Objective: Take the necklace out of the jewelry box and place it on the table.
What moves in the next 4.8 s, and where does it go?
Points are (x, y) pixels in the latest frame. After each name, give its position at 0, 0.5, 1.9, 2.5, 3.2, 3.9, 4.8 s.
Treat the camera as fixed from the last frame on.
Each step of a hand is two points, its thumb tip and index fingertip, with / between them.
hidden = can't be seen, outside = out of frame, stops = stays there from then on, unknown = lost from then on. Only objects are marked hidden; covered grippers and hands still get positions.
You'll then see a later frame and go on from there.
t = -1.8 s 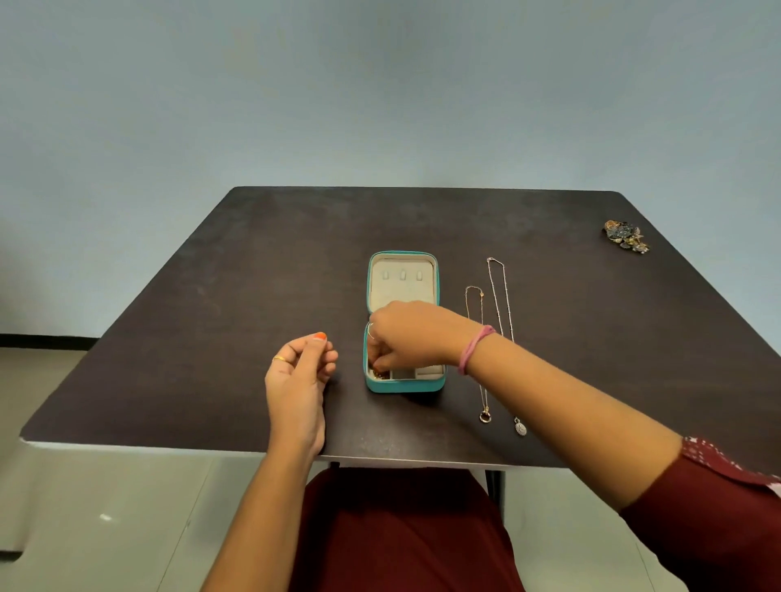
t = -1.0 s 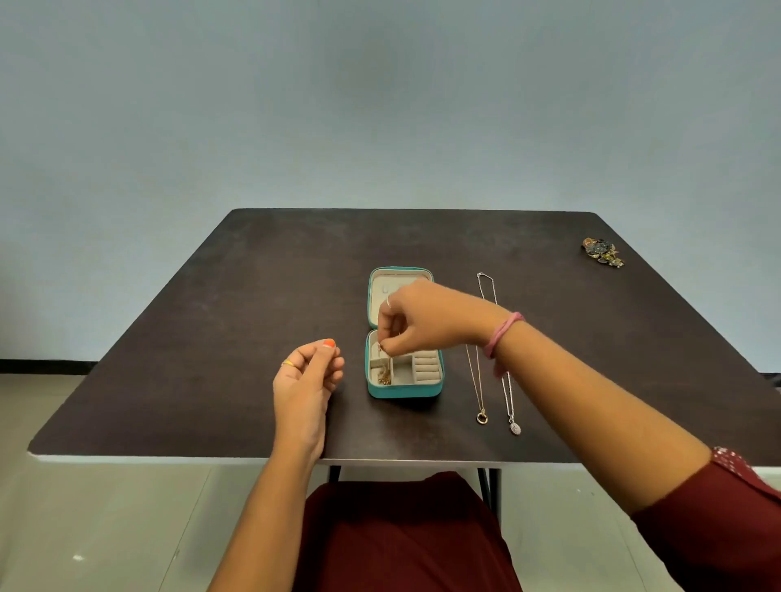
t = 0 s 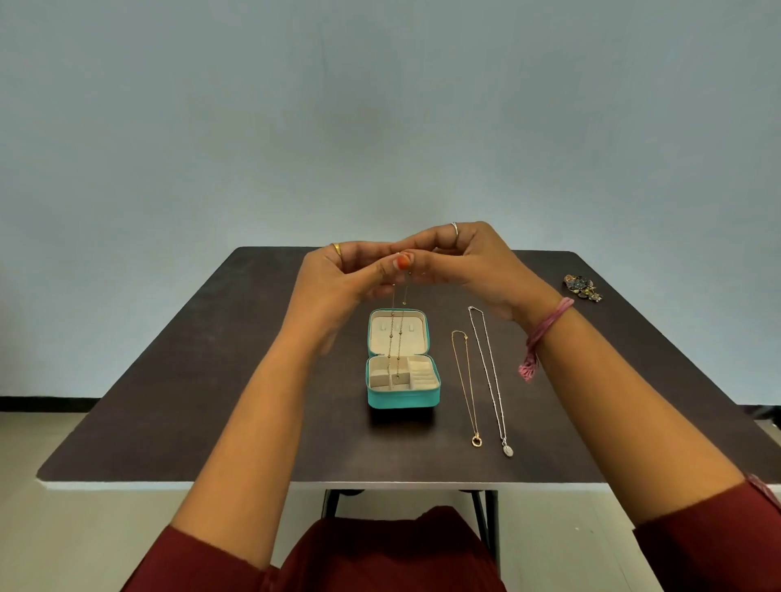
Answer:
gold beaded necklace with pearl: (395, 323) (390, 278) (534, 340) (582, 326) (563, 353) (554, 367) (543, 382)
left hand: (407, 260)/(403, 248) (362, 197)/(374, 186) (500, 405)/(495, 389) (519, 402)/(542, 394) (551, 426)/(546, 434) (547, 429)/(551, 434) (547, 435)/(540, 435)
right hand: (406, 259)/(394, 249) (423, 286)/(410, 282) (533, 280)/(523, 282) (550, 229)/(538, 230) (539, 278)/(530, 275) (525, 323)/(522, 323) (513, 341)/(509, 337)

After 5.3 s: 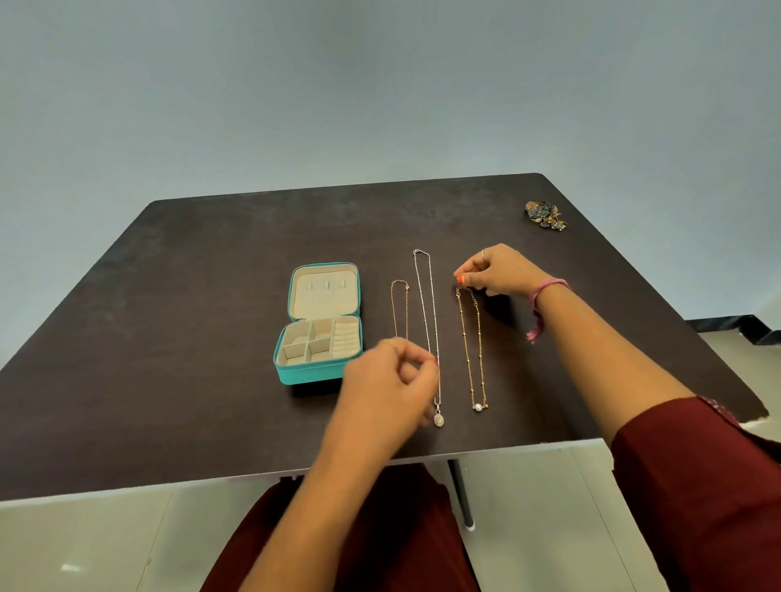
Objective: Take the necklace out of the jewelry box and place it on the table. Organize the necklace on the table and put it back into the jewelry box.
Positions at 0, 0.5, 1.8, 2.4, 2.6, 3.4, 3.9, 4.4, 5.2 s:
rose gold necklace with ring pendant: (400, 315) (396, 346) (316, 360) hidden hidden hidden hidden hidden hidden
left hand: (427, 364)/(434, 366) (330, 321)/(338, 318) (287, 212)/(298, 208) (298, 97)/(322, 96) (308, 132)/(323, 120) (234, 122)/(276, 139) outside (169, 65)/(218, 61) (155, 95)/(191, 120)
right hand: (458, 278)/(455, 280) (403, 271)/(404, 277) (392, 205)/(387, 219) (340, 80)/(334, 95) (322, 72)/(313, 86) (276, 118)/(256, 131) (281, 230)/(273, 217) (209, 268)/(204, 272) (261, 206)/(253, 201)

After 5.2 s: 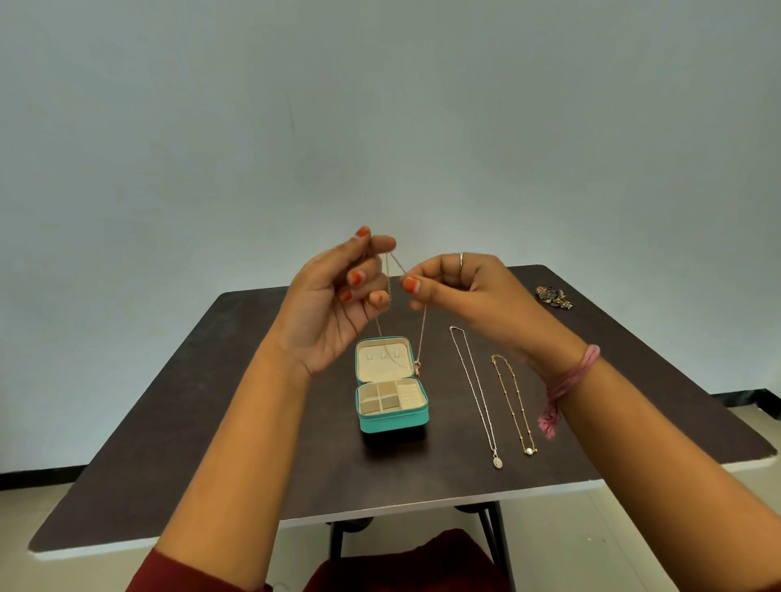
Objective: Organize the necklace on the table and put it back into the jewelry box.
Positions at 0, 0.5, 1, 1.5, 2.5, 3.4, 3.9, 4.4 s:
rose gold necklace with ring pendant: (402, 311) (386, 307) (420, 340) (408, 350) (411, 381) (421, 373) (400, 362) (393, 358)
left hand: (370, 232)/(399, 244) (371, 236)/(394, 233) (422, 292)/(431, 330) (389, 308)/(440, 341) (380, 331)/(422, 357) (419, 362)/(423, 377) (404, 323)/(428, 355) (400, 298)/(401, 349)
right hand: (407, 286)/(400, 283) (401, 326)/(394, 319) (421, 321)/(414, 313) (426, 313)/(413, 303) (409, 386)/(414, 383) (417, 357)/(420, 368) (430, 330)/(420, 329) (390, 338)/(394, 334)

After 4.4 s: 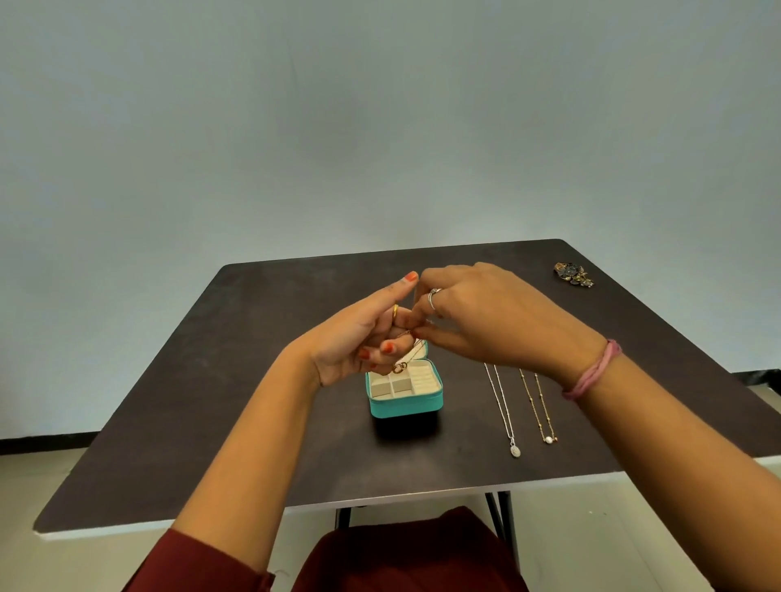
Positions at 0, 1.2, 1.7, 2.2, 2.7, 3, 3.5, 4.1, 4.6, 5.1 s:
rose gold necklace with ring pendant: (411, 345) (405, 307) (399, 320) (384, 342) (381, 346) (381, 344) (379, 343) (374, 356) stops
teal jewelry box: (404, 376) (404, 376) (404, 376) (381, 364) (382, 366) (383, 367) (387, 370) (392, 374) (398, 373) (398, 373)
left hand: (420, 279)/(420, 336) (340, 342)/(349, 353) (367, 348)/(351, 341) (360, 353)/(346, 334) (365, 354)/(351, 332) (364, 355)/(352, 334) (365, 354)/(352, 333) (362, 353)/(347, 337) (353, 352)/(346, 339) (341, 345)/(349, 340)
right hand: (408, 323)/(411, 318) (406, 279)/(397, 281) (398, 294)/(391, 296) (379, 312)/(377, 312) (381, 326)/(376, 319) (384, 318)/(373, 312) (373, 314)/(373, 296) (439, 294)/(435, 287) (499, 308)/(494, 302) (476, 299)/(469, 297)

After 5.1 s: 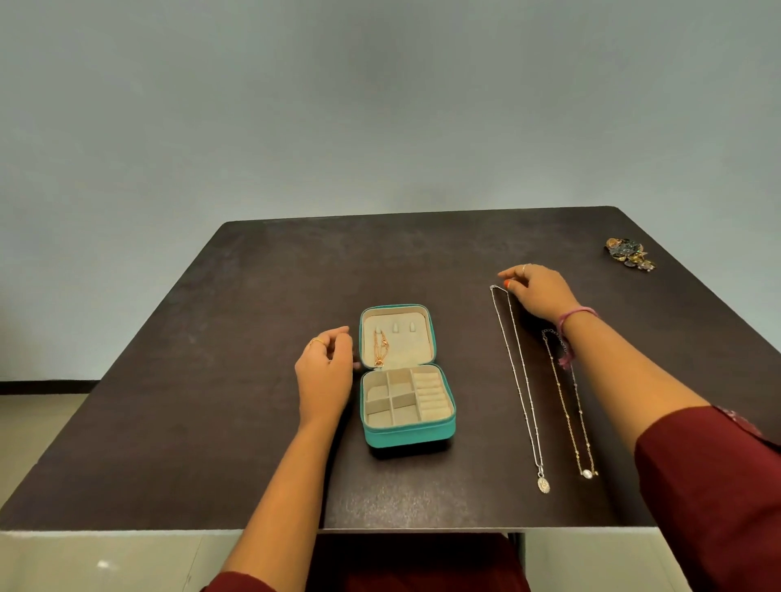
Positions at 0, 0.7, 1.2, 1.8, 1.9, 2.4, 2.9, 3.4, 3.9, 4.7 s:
silver necklace with oval pendant: (521, 382) (520, 380) (528, 374) (574, 394) (575, 398) (537, 431) (492, 397) outside (579, 446) (515, 448)
left hand: (341, 333)/(351, 328) (338, 333)/(354, 333) (318, 338)/(335, 331) (511, 160)/(550, 179) (523, 151)/(570, 183) (493, 152)/(546, 147) (451, 72)/(503, 62) (556, 206)/(584, 213) (527, 227)/(593, 263) (486, 160)/(535, 166)
right hand: (507, 282)/(498, 278) (502, 274)/(495, 280) (527, 227)/(521, 233) (567, 146)/(550, 152) (575, 138)/(555, 143) (555, 175)/(527, 177) (477, 336)/(450, 320) (560, 216)/(573, 312) (600, 195)/(554, 244) (477, 372)/(460, 378)

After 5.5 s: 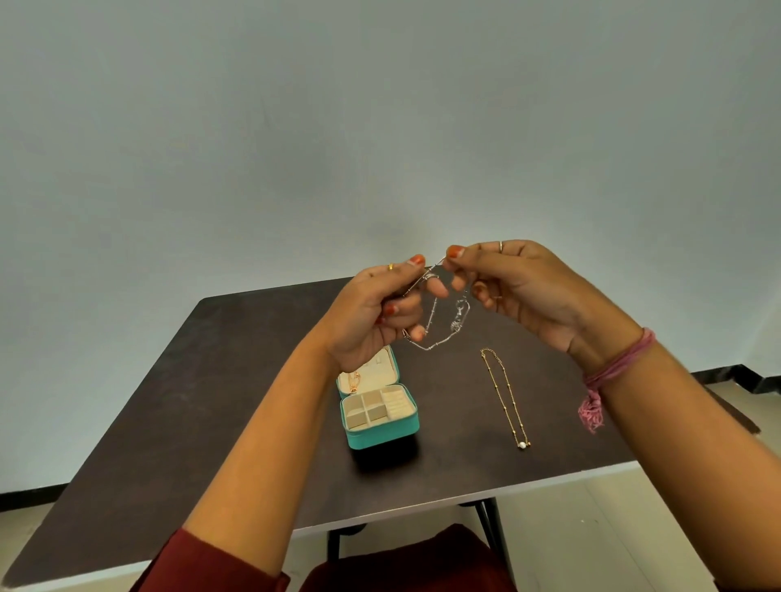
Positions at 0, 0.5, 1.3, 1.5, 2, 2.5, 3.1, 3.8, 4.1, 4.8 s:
silver necklace with oval pendant: (434, 311) (423, 301) (419, 309) (417, 310) (403, 308) (403, 308) (399, 304) (406, 314) (416, 314) (429, 310)
left hand: (425, 260)/(450, 294) (400, 237)/(441, 250) (386, 262)/(419, 271) (386, 258)/(419, 264) (385, 255)/(416, 261) (387, 252)/(417, 257) (377, 246)/(408, 248) (378, 268)/(404, 259) (379, 265)/(401, 253) (386, 276)/(415, 265)
right hand: (446, 253)/(440, 270) (446, 318)/(428, 313) (459, 351)/(465, 335) (456, 357)/(455, 343) (431, 360)/(430, 328) (440, 350)/(431, 343) (433, 344)/(430, 330) (417, 353)/(414, 344) (425, 345)/(431, 345) (461, 291)/(444, 301)

